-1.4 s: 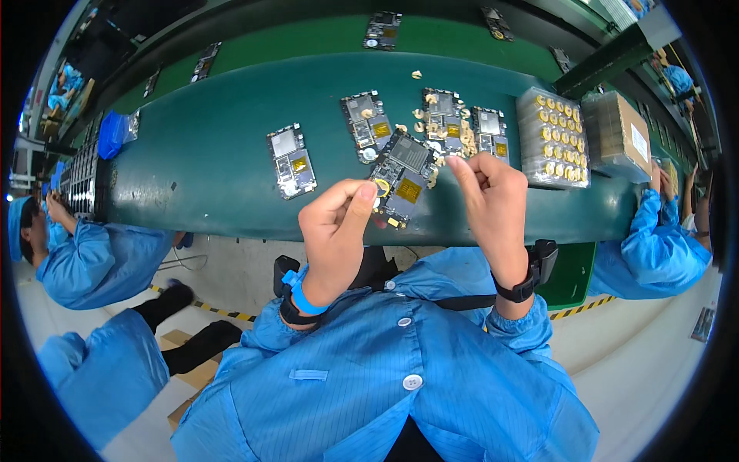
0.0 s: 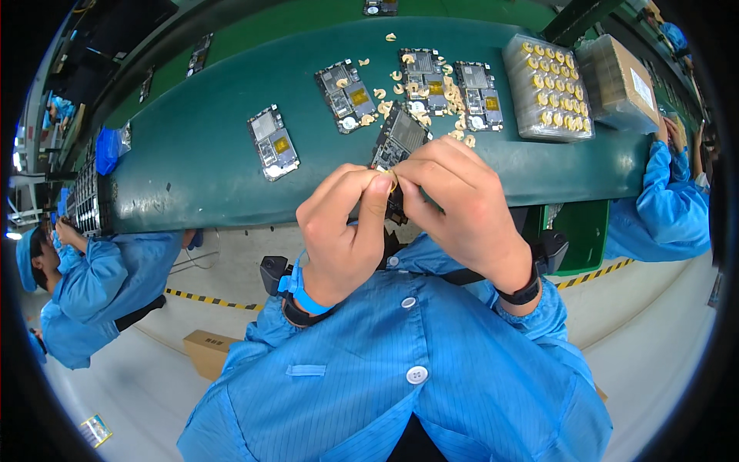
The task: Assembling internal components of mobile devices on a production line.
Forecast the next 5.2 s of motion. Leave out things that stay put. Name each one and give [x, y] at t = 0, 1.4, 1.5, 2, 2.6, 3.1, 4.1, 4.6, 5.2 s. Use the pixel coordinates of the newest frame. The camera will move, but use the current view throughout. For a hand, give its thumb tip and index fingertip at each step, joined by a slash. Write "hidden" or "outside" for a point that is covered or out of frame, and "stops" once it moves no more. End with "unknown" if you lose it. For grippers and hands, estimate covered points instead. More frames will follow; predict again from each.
black circuit board: [398, 144] [401, 150] [399, 152] [424, 160] [429, 160] [437, 154] [454, 149] [450, 151] [448, 148]
yellow-rimmed coin battery: [389, 178] [394, 177] [395, 181] [409, 183] [420, 195] [444, 187] [416, 196] stops
left hand: [384, 179]/[382, 179] [386, 176]/[385, 181] [388, 179]/[386, 184] [397, 184]/[400, 189] [408, 196]/[410, 196] [405, 188]/[412, 152] [409, 205]/[413, 165] [407, 198]/[411, 161] [409, 198]/[411, 163]
right hand: [404, 188]/[405, 178] [407, 191]/[418, 189] [418, 178]/[431, 177] [422, 194]/[420, 175] [435, 212]/[434, 189] [453, 188]/[456, 185] [432, 201]/[441, 201] [429, 200]/[436, 198] [426, 199]/[432, 196]

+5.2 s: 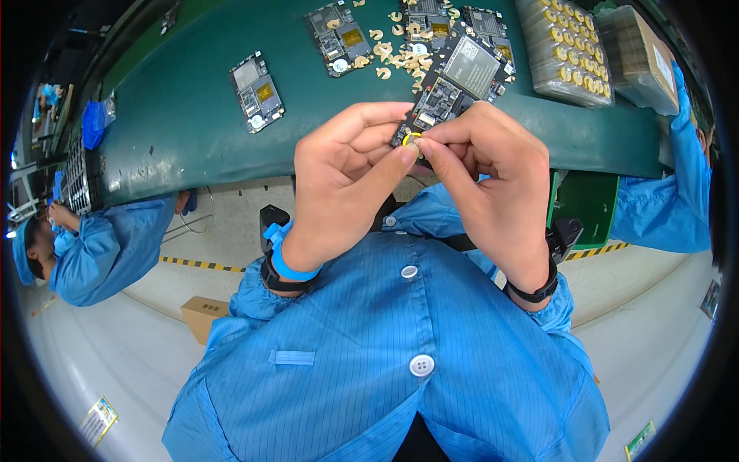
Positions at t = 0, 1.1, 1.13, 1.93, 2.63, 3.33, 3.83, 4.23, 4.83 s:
black circuit board: [457, 90] [452, 71] [452, 71] [444, 75] [441, 76] outside outside stops
black circuit board: outside outside outside outside outside outside outside outside [400, 52]
yellow-rimmed coin battery: [412, 141] [405, 134] [406, 134] [402, 136] [408, 134] [417, 21] outside outside outside
left hand: [408, 146]/[411, 106] [400, 138]/[397, 95] [400, 139]/[397, 95] [397, 140]/[395, 99] [393, 135]/[396, 93] [378, 118]/[367, 64] [328, 127]/[341, 106] [295, 79]/[304, 64] [373, 103]/[364, 62]
right hand: [429, 148]/[436, 145] [432, 154]/[430, 128] [431, 154]/[430, 128] [439, 166]/[419, 132] [444, 149]/[435, 119] [444, 5]/outside outside outside [572, 73]/[582, 55]

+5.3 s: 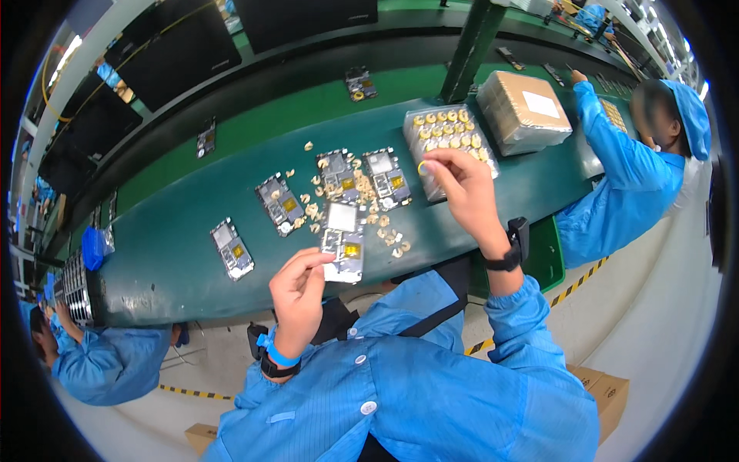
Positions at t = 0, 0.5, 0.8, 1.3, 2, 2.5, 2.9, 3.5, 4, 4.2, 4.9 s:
black circuit board: [342, 240] [358, 237] [356, 246] [356, 247] [352, 247] [347, 247] [349, 244] [351, 240] [345, 240] stops
yellow-rimmed coin battery: [425, 169] [354, 264] [347, 272] [349, 273] [334, 265] [339, 257] [337, 263] [335, 270] [328, 272] stops
left hand: [320, 266]/[331, 259] [353, 270]/[355, 259] [346, 272]/[346, 264] [344, 271]/[346, 264] [333, 269]/[337, 259] [333, 262]/[339, 257] [336, 265]/[342, 257] [329, 266]/[328, 233] [325, 269]/[333, 242] stops
right hand: [428, 171]/[426, 166] [369, 265]/[370, 256] [368, 272]/[365, 263] [367, 276]/[366, 270] [373, 258]/[375, 254] [356, 261]/[353, 249] [361, 270]/[354, 260] [356, 268]/[359, 265] [350, 268]/[354, 267] [349, 269]/[355, 268] [345, 271]/[351, 272]

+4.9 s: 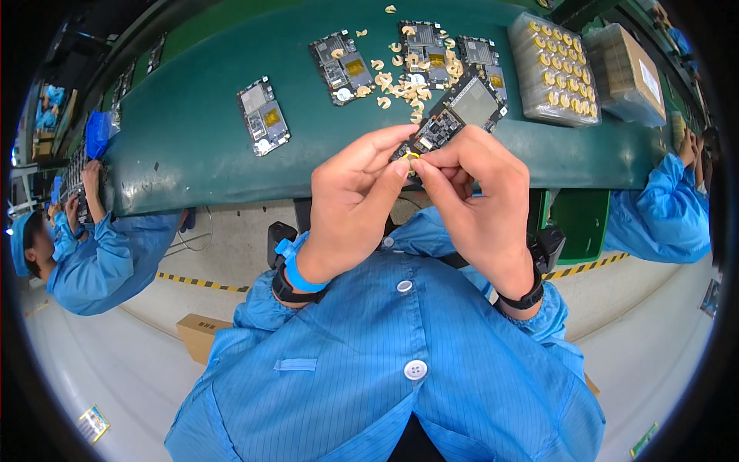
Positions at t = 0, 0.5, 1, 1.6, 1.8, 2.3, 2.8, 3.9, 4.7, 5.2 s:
black circuit board: [455, 118] [431, 111] outside outside stops
black circuit board: [483, 65] [483, 65] [483, 65] [481, 61] [490, 58] [460, 80] [442, 102] [465, 106] [440, 105] [451, 126]
yellow-rimmed coin battery: [411, 163] [396, 149] outside outside stops
yellow-rimmed coin battery: hidden hidden hidden hidden hidden hidden [573, 76] [449, 143] [417, 113] [437, 122]
left hand: [406, 162]/[412, 124] [390, 151]/[391, 123] [354, 102]/[352, 74] [386, 145]/[395, 131] [427, 150]/[432, 137] [424, 116]/[417, 77] [407, 123]/[417, 119] [436, 142]/[436, 132] [407, 110]/[415, 114] [423, 124]/[433, 128]
right hand: [427, 165]/[436, 167] [421, 161]/[434, 159] outside [478, 88]/[496, 58] [485, 83]/[508, 47] [561, 84]/[571, 80] [577, 79]/[574, 76] [462, 159]/[466, 150] [504, 110]/[505, 114] [458, 136]/[461, 123]

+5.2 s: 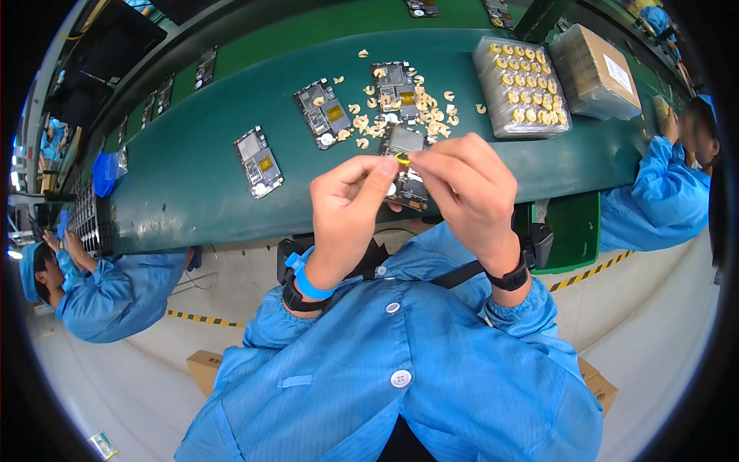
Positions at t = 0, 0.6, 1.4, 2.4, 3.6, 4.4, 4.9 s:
black circuit board: [404, 165] [413, 156] [427, 143] stops
yellow-rimmed coin battery: [403, 159] [410, 166] [395, 191] [393, 190] [394, 189] [397, 190] [399, 194]
left hand: [391, 163]/[402, 165] [399, 182]/[408, 163] [378, 179]/[391, 152] [381, 184]/[391, 153] [388, 189]/[390, 149] [394, 191]/[393, 154] [393, 190]/[395, 156]
right hand: [424, 169]/[422, 158] [424, 171]/[425, 163] [410, 191]/[415, 189] [406, 189]/[414, 190] [406, 189]/[412, 191] [411, 190]/[414, 185] [417, 193]/[410, 183]

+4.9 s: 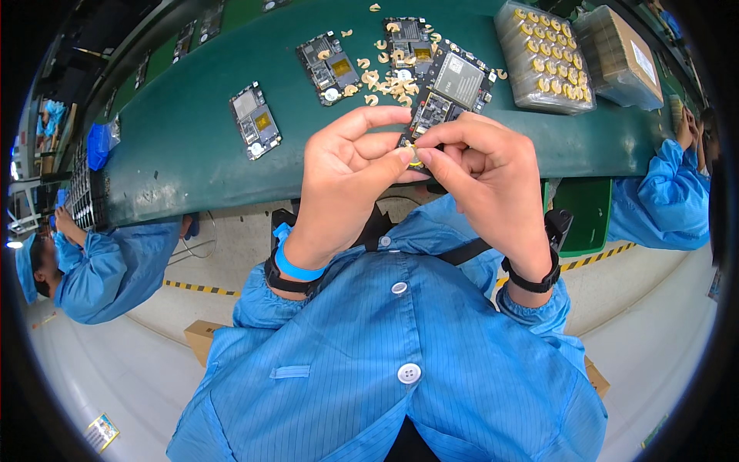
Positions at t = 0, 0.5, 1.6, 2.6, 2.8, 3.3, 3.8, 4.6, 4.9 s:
black circuit board: [446, 99] [445, 102] [438, 82] [339, 14] [348, 20] [390, 28] [409, 35] [397, 39] [385, 25]
yellow-rimmed coin battery: [413, 156] [416, 161] [413, 148] [322, 89] [327, 105] [364, 114] [374, 109] [363, 106] [357, 92]
left hand: [407, 150]/[410, 113] [412, 158]/[409, 118] [403, 155]/[389, 107] [312, 106]/[314, 69] [317, 118]/[321, 81] [353, 131]/[359, 86] [360, 120]/[368, 81] [353, 113]/[363, 82] [350, 99]/[359, 69]
right hand: [434, 156]/[427, 144] [435, 159]/[431, 147] [428, 149]/[444, 91] [330, 72]/[335, 33] [334, 87]/[340, 41] [376, 90]/[381, 40] [392, 86]/[392, 40] [406, 82]/[396, 39] [391, 62]/[380, 35]

